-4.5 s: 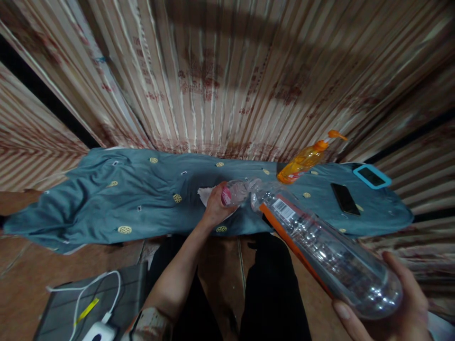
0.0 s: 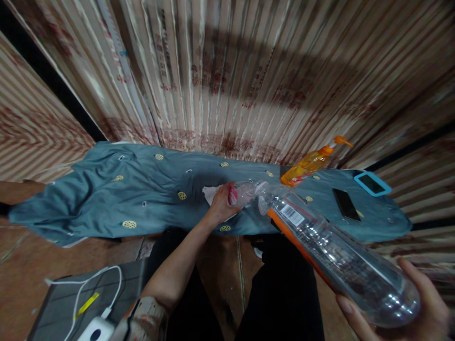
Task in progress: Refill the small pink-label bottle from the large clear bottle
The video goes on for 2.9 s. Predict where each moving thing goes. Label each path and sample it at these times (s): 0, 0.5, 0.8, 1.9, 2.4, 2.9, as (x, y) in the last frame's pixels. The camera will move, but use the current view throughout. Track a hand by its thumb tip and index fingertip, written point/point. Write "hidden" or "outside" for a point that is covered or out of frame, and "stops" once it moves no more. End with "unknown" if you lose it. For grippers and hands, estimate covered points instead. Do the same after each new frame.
large clear bottle with orange label: (338, 256) (338, 256) (338, 256) (331, 250) (328, 248) (334, 250)
left hand: (239, 209)/(236, 185) (239, 209)/(235, 185) (239, 209)/(235, 185) (251, 209)/(241, 177) (249, 201)/(245, 178) (254, 201)/(253, 183)
right hand: (327, 288)/(408, 263) (332, 289)/(409, 266) (333, 289)/(408, 264) (327, 282)/(399, 258) (325, 278)/(390, 252) (330, 277)/(394, 252)

